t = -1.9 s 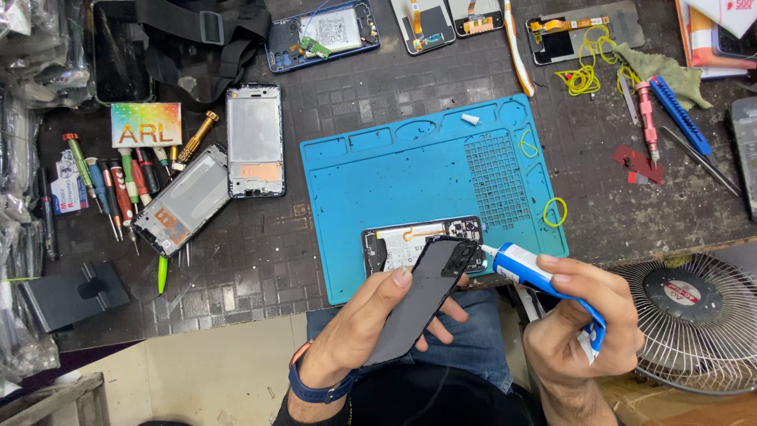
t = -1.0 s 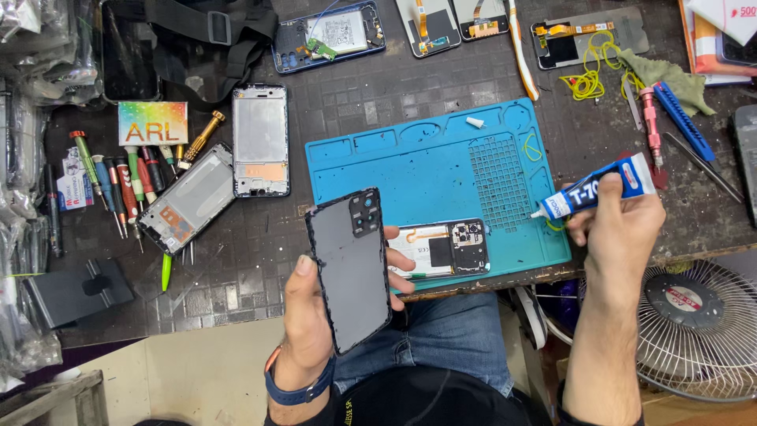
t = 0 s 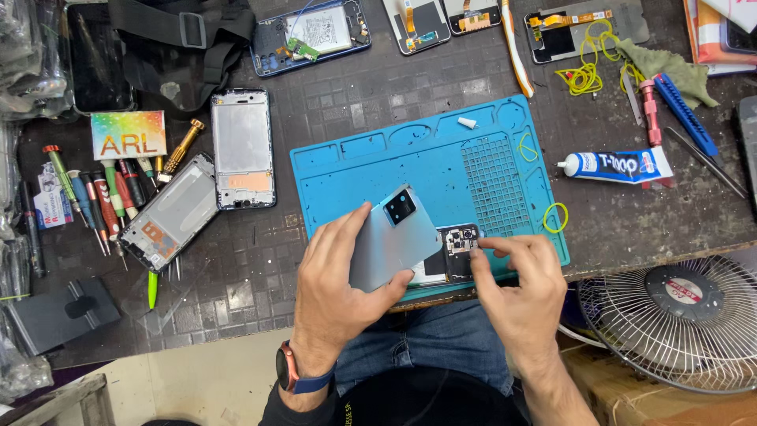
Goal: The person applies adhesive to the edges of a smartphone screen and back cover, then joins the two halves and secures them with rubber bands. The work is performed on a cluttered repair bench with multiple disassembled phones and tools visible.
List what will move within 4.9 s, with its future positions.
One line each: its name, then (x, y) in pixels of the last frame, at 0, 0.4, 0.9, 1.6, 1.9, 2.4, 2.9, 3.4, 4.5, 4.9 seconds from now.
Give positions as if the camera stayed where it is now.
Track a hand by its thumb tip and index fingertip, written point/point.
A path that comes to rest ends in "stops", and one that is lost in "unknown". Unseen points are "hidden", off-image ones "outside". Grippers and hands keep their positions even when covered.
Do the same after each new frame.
light blue phone back cover: (388, 243) (383, 242) (412, 251) (433, 259) (432, 258) (428, 257) (429, 259) (436, 269) (440, 246) (412, 275)
smartphone body with Blue Horse screen: (428, 257) (428, 257) (428, 257) (428, 257) (428, 257) (428, 257) (430, 262) (441, 273) (424, 243) (407, 266)
left hand: (410, 273)/(364, 206) (406, 271)/(357, 207) (428, 284)/(393, 216) (453, 291)/(435, 229) (451, 290)/(430, 223) (448, 297)/(433, 225) (451, 297)/(431, 221) (445, 294)/(429, 239) (420, 246)/(420, 224) (333, 250)/(355, 233)
right hand: (477, 255)/(486, 243) (467, 249)/(475, 245) (601, 237)/(587, 246) (535, 248)/(547, 239) (502, 254)/(506, 241) (456, 285)/(451, 254) (457, 284)/(452, 257) (454, 289)/(472, 270) (443, 259)/(455, 237) (442, 288)/(447, 271)

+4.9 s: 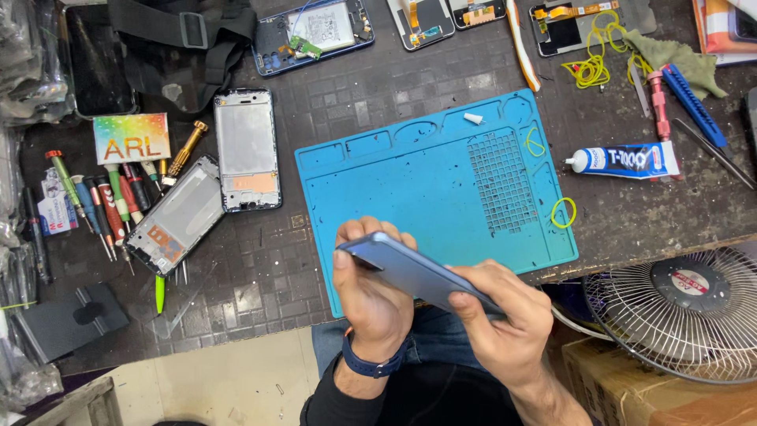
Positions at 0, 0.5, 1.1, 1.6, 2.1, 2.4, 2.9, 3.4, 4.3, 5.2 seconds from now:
light blue phone back cover: (420, 276) (416, 310) (411, 309) (409, 306) (407, 297) (386, 287) hidden hidden (467, 267) (492, 278)
smartphone body with Blue Horse screen: (422, 271) (436, 315) (427, 334) (425, 330) (408, 328) (363, 339) (396, 299) (394, 313) (435, 262) (477, 301)
left hand: (340, 252)/(362, 234) (428, 317)/(390, 275) (413, 299)/(374, 260) (415, 294)/(375, 260) (412, 309)/(420, 223) (389, 298)/(372, 225) (427, 273)/(403, 230) (402, 274)/(391, 238) (449, 275)/(439, 260) (467, 321)/(452, 246)
right hand: (449, 289)/(455, 271) (451, 325)/(454, 303) (484, 325)/(468, 301) (487, 312)/(468, 296) (478, 284)/(455, 277) (422, 354)/(431, 300) (468, 312)/(461, 279) (464, 312)/(476, 279) (473, 285)/(474, 260) (515, 279)/(512, 258)

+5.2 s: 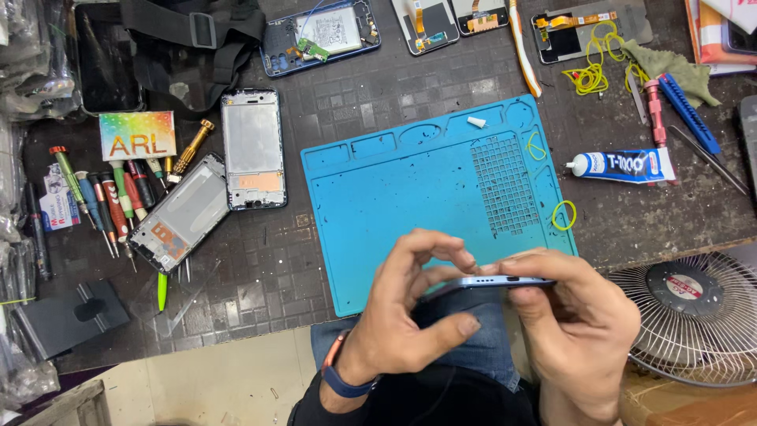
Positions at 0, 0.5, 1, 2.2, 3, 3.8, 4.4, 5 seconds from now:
light blue phone back cover: (491, 279) hidden hidden hidden hidden (450, 330) (449, 325) (447, 321)
smartphone body with Blue Horse screen: (491, 286) (445, 341) (434, 338) (432, 340) (427, 342) (454, 332) (442, 342) (452, 324)
yellow rubber band: hidden hidden hidden (451, 269) (417, 334) (441, 332) (449, 347) (439, 323)
left hand: (467, 321)/(452, 248) (462, 320)/(486, 310) (440, 302)/(479, 293) (430, 306)/(465, 264) (446, 328)/(448, 324) (464, 354)/(451, 296) (454, 357)/(474, 303) (451, 355)/(435, 293)
right hand: (513, 279)/(510, 260) (470, 295)/(464, 278) (586, 133)/(583, 117) (472, 275)/(469, 284) (475, 374)/(436, 337) (466, 383)/(455, 371) (498, 350)/(490, 333) (457, 374)/(430, 338)

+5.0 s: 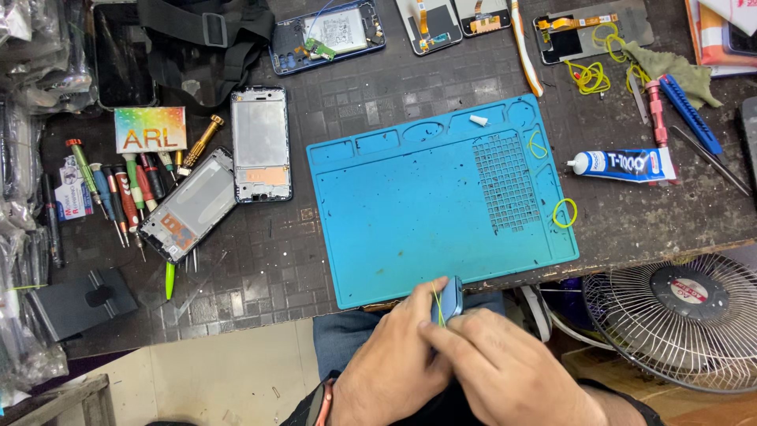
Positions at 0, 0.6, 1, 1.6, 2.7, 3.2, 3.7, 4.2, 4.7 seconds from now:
light blue phone back cover: (447, 308) hidden hidden hidden hidden hidden hidden hidden (457, 340)
smartphone body with Blue Horse screen: (452, 310) (417, 343) (424, 345) (464, 287) (432, 318) (434, 313) (409, 336) (415, 339) (461, 340)
yellow rubber band: (439, 308) (433, 302) (441, 297) (395, 294) (433, 378) (437, 372) (408, 394) (401, 395) hidden
yellow rubber band: (617, 50) (617, 50) (617, 50) (617, 50) hidden (466, 237) (500, 243) (439, 317) (455, 341)
left hand: (451, 342)/(436, 281) (395, 289)/(441, 258) (406, 287)/(459, 272) (419, 297)/(406, 287) (371, 259)/(478, 258) (374, 263)/(454, 228) (345, 269)/(437, 282) (379, 274)/(455, 300) (460, 368)/(451, 291)
right hand: (456, 359)/(430, 321) (475, 313)/(459, 276) (482, 307)/(472, 280) (522, 272)/(511, 255) (636, 44)/(637, 45) (483, 247)/(480, 250) (580, 197)/(576, 210) (518, 313)/(500, 310) (504, 315)/(478, 286)

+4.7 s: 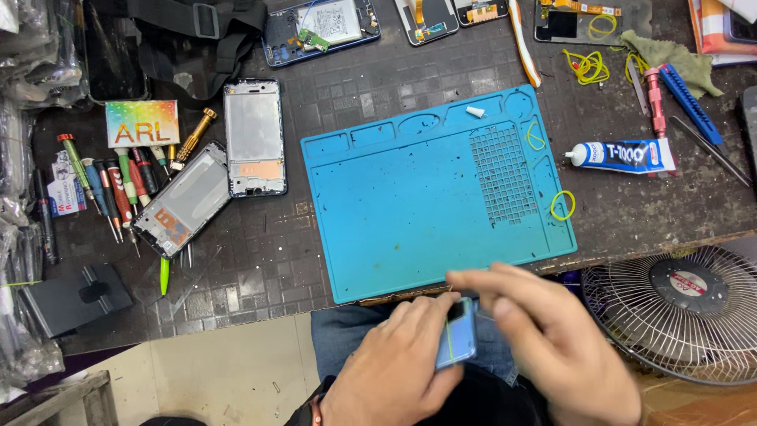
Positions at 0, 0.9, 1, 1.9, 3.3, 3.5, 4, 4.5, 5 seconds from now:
light blue phone back cover: (454, 337) (449, 368) (470, 369) hidden hidden hidden hidden hidden hidden
smartphone body with Blue Horse screen: (458, 337) (452, 372) (473, 369) (419, 344) (419, 303) (416, 299) (398, 288) (418, 290) (427, 306)
yellow rubber band: hidden hidden hidden (401, 404) (414, 361) (417, 353) (411, 350) (421, 351) (401, 352)
yellow rubber band: (450, 338) (501, 302) (471, 302) (431, 303) (431, 259) (419, 257) (389, 236) (417, 239) (450, 274)
yellow rubber band: (603, 25) (603, 25) (603, 25) (603, 25) (603, 25) (602, 29) (489, 206) (464, 254) (486, 304)
left hand: (457, 365)/(448, 288) (445, 394)/(486, 328) (455, 395)/(482, 316) (391, 293)/(444, 280) (377, 280)/(457, 292) (373, 278)/(454, 285) (348, 258)/(431, 230) (372, 258)/(458, 261) (371, 272)/(440, 298)
right hand: (501, 312)/(475, 283) (531, 217)/(529, 270) (502, 244)/(489, 269) (473, 307)/(460, 270) (620, 50)/(621, 32) (608, 45)/(611, 33) (507, 222)/(503, 216) (486, 244)/(477, 265) (520, 319)/(492, 248)

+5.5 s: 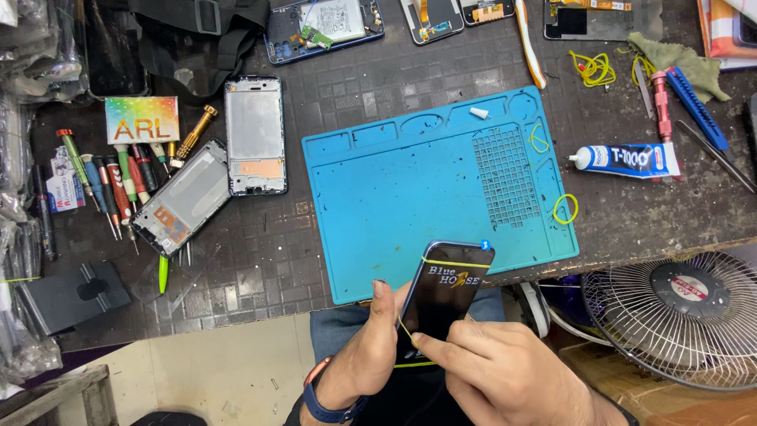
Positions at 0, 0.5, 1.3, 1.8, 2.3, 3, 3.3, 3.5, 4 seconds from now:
light blue phone back cover: hidden hidden (460, 315) (456, 323) (468, 392) (455, 300) hidden hidden hidden
smartphone body with Blue Horse screen: (438, 305) (438, 312) (463, 319) (460, 325) (470, 394) (458, 303) (434, 301) (431, 303) (428, 301)
yellow rubber band: (413, 364) hidden hidden hidden hidden hidden (433, 370) (425, 374) (426, 373)
yellow rubber band: (457, 263) (454, 294) (494, 291) (498, 292) (508, 394) (480, 266) (437, 241) (434, 240) (430, 240)
yellow rubber band: (406, 328) (465, 310) (446, 328) (442, 343) (473, 346) (442, 316) (436, 304) (431, 305) (428, 312)
left hand: (375, 280)/(457, 287) (453, 334)/(470, 311) (454, 345)/(447, 295) (455, 352)/(447, 306) (452, 423)/(491, 343) (476, 336)/(439, 285) (409, 306)/(473, 279) (378, 284)/(470, 288) (374, 295)/(459, 297)
right hand: (454, 369)/(426, 340) (561, 238)/(560, 256) (461, 378)/(454, 368) (457, 362)/(450, 344) (524, 250)/(521, 282) (450, 406)/(454, 376) (448, 401)/(505, 297) (436, 406)/(486, 301) (434, 388)/(480, 309)

